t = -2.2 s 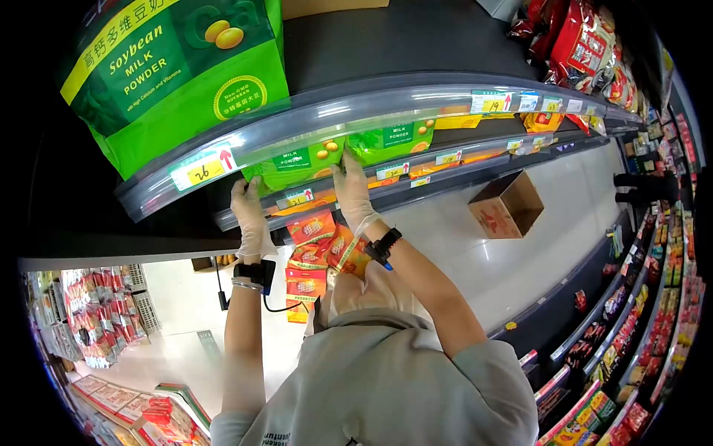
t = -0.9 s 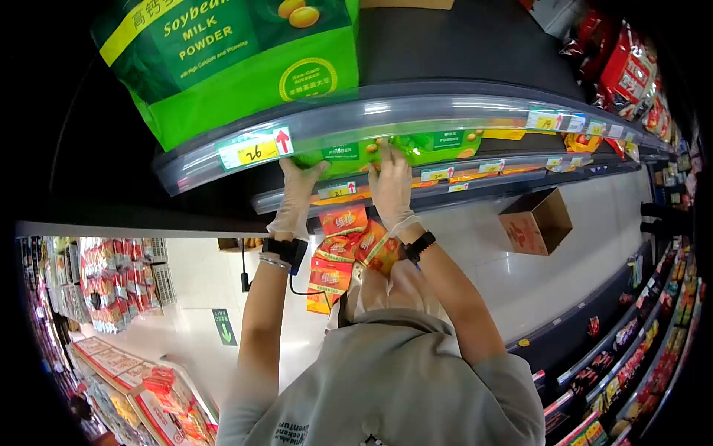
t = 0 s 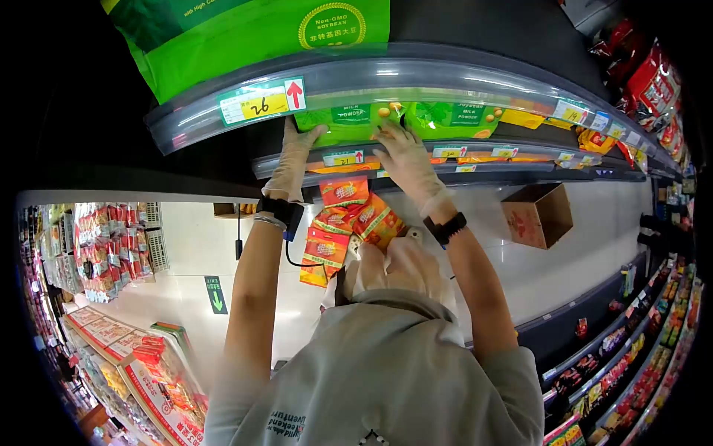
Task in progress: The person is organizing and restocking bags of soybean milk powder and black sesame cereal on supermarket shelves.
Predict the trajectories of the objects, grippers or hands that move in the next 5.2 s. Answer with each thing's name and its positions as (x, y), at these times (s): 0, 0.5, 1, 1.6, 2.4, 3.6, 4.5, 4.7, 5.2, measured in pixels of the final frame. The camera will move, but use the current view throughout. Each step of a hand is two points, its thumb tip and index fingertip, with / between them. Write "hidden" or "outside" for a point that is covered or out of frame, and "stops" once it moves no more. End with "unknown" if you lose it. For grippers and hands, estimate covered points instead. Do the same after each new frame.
left hand: (327, 124)/(304, 106) (295, 190)/(293, 202) (331, 198)/(332, 206) (423, 216)/(420, 230) (363, 205)/(341, 179) (345, 194)/(337, 162) (348, 199)/(342, 193) (346, 203)/(340, 203) (336, 218)/(333, 219)
right hand: (379, 153)/(380, 130) (473, 224)/(478, 234) (497, 209)/(498, 220) (529, 201)/(534, 211) (475, 209)/(484, 216) (456, 218)/(468, 229) (457, 223)/(467, 233) stops

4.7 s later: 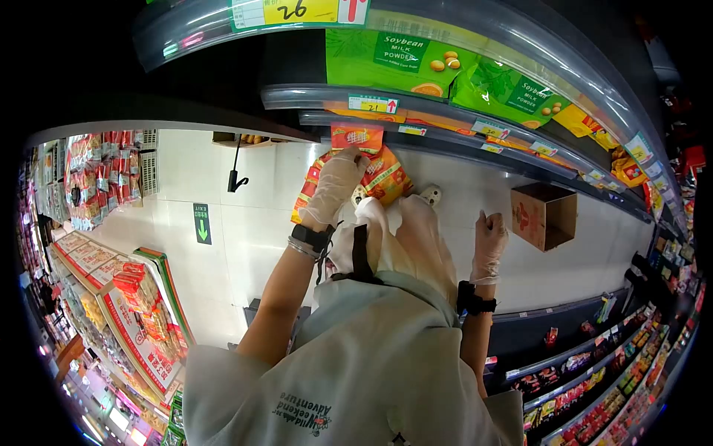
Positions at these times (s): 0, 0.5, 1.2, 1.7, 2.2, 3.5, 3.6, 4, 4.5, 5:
left hand: (365, 155)/(357, 153) (348, 169)/(344, 170) (342, 172)/(336, 178) (360, 245)/(356, 241) (400, 279)/(394, 276) (383, 345)/(381, 343) (385, 342)/(383, 341) (393, 322)/(389, 320) (392, 302)/(385, 299) (381, 290)/(371, 288)
right hand: (480, 211)/(487, 223) (477, 213)/(486, 227) (485, 224)/(493, 239) (528, 265)/(530, 273) (503, 310)/(503, 313) (492, 303)/(494, 300) (491, 303)/(494, 300) (501, 294)/(501, 294) (515, 195)/(520, 198) (505, 184)/(518, 189)

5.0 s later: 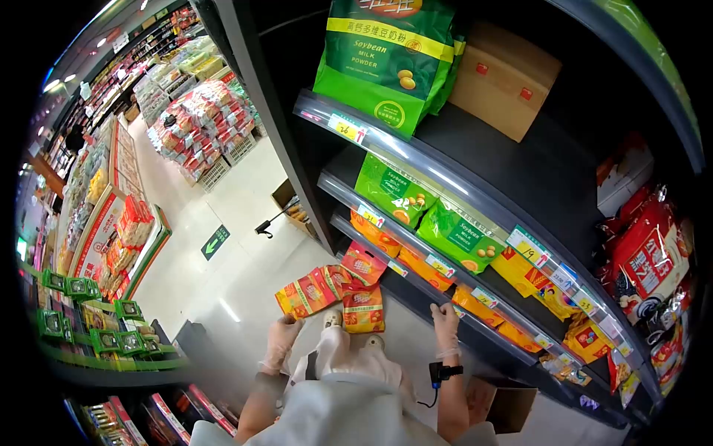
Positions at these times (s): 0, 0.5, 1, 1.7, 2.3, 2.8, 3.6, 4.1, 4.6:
light green soybean milk powder bag: (394, 188) (394, 188) (394, 188) (394, 188) (389, 194) (396, 209) (447, 179) hidden hidden
left hand: (302, 320)/(297, 318) (313, 264)/(308, 271) (333, 261)/(324, 265) (360, 216)/(355, 174) (379, 177)/(380, 167) (383, 181)/(381, 178) (319, 308)/(320, 303) (333, 346)/(334, 342) (321, 356)/(321, 352)
right hand: (433, 302)/(443, 311) (484, 276)/(507, 264) (487, 275)/(510, 258) (437, 266)/(445, 261) (404, 231)/(417, 216) (410, 229)/(427, 216) (379, 324)/(380, 323) (378, 369)/(383, 371) (378, 373)/(378, 375)

